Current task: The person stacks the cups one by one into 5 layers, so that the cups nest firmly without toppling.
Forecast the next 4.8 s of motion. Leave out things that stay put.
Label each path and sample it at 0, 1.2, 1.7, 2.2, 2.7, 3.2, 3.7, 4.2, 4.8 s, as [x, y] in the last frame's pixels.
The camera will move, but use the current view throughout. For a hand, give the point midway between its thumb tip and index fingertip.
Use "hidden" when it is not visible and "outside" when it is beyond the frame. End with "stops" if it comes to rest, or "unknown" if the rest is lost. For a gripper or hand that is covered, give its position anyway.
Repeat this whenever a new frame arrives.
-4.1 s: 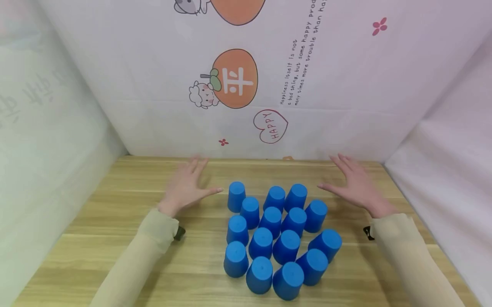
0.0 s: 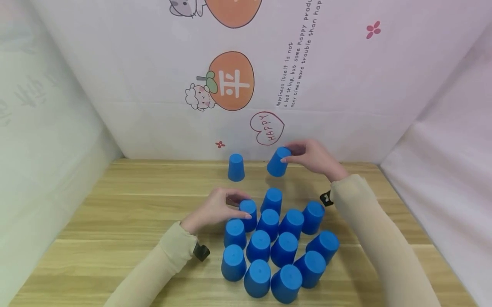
blue plastic cup: [279, 162] [254, 169] stops
blue plastic cup: [272, 200] [272, 200] [272, 200] [272, 200] [272, 200] [274, 188] [275, 171] stops
blue plastic cup: [312, 217] [312, 217] [312, 217] [312, 217] [312, 217] [312, 217] [307, 210] [301, 206] [301, 206]
right hand: [287, 154] [260, 160] [276, 170] [280, 192] [276, 198] [279, 182] [282, 164] [279, 162] [284, 156]

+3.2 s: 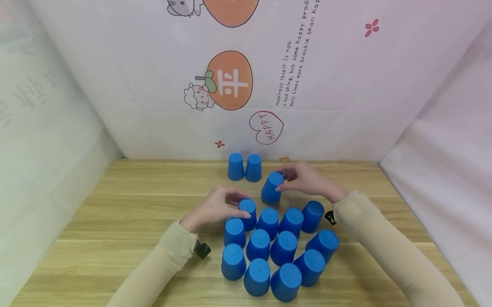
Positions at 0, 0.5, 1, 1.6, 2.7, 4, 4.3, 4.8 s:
blue plastic cup: [273, 188] [274, 170] stops
blue plastic cup: [312, 217] [307, 209] [300, 205] [300, 205] [300, 205] [303, 189] [301, 178] [295, 173]
right hand: [279, 181] [281, 163] [278, 162] [283, 155] [304, 191] [310, 183] [308, 172] [301, 166]

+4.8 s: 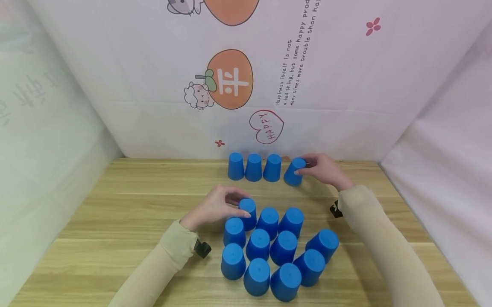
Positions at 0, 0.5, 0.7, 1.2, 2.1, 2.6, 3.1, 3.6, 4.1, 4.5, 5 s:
blue plastic cup: [291, 222] [291, 222] [291, 222] [291, 222] [291, 222] [291, 222] [291, 221] [291, 221] [301, 205] [309, 190] [313, 178]
right hand: [302, 166] [298, 164] [298, 164] [302, 160] [309, 175] [302, 203] [298, 215] [298, 216] [310, 198] [318, 183] [322, 171]

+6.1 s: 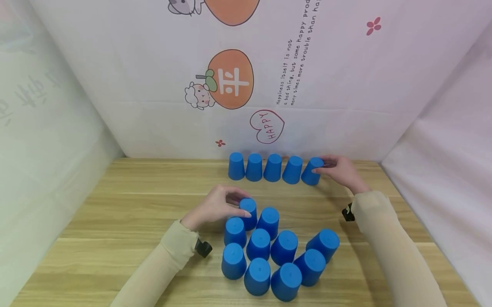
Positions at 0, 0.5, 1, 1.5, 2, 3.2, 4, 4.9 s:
blue plastic cup: [248, 213] [248, 213] [248, 213] [248, 213] [248, 213] [246, 145] stops
right hand: [321, 164] [330, 165] [329, 189] [329, 224] [329, 240] stops

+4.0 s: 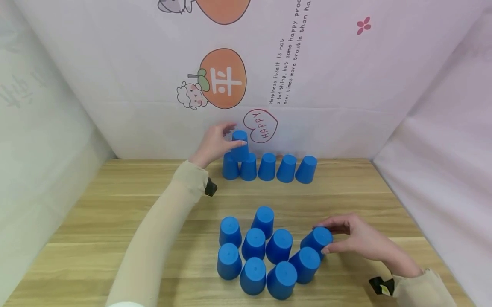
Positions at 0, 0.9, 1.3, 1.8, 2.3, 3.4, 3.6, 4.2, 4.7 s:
blue plastic cup: [317, 241] [317, 241] [318, 241] [315, 214] [313, 161] [303, 148] stops
left hand: [246, 133] [236, 213] [237, 226] stops
right hand: [324, 238] [323, 237] [324, 237] [324, 208] [322, 153] [309, 139] [311, 137] [313, 135] [294, 166]

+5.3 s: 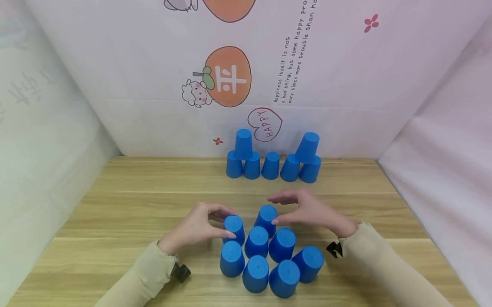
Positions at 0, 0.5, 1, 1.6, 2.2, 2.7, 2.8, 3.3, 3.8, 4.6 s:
blue plastic cup: [234, 229] [233, 229] [235, 217] [250, 182] [263, 130] [266, 129] [265, 132] [265, 144] stops
left hand: [241, 224] [241, 224] [241, 210] [254, 174] [266, 120] [272, 118] [271, 122] [273, 134] stops

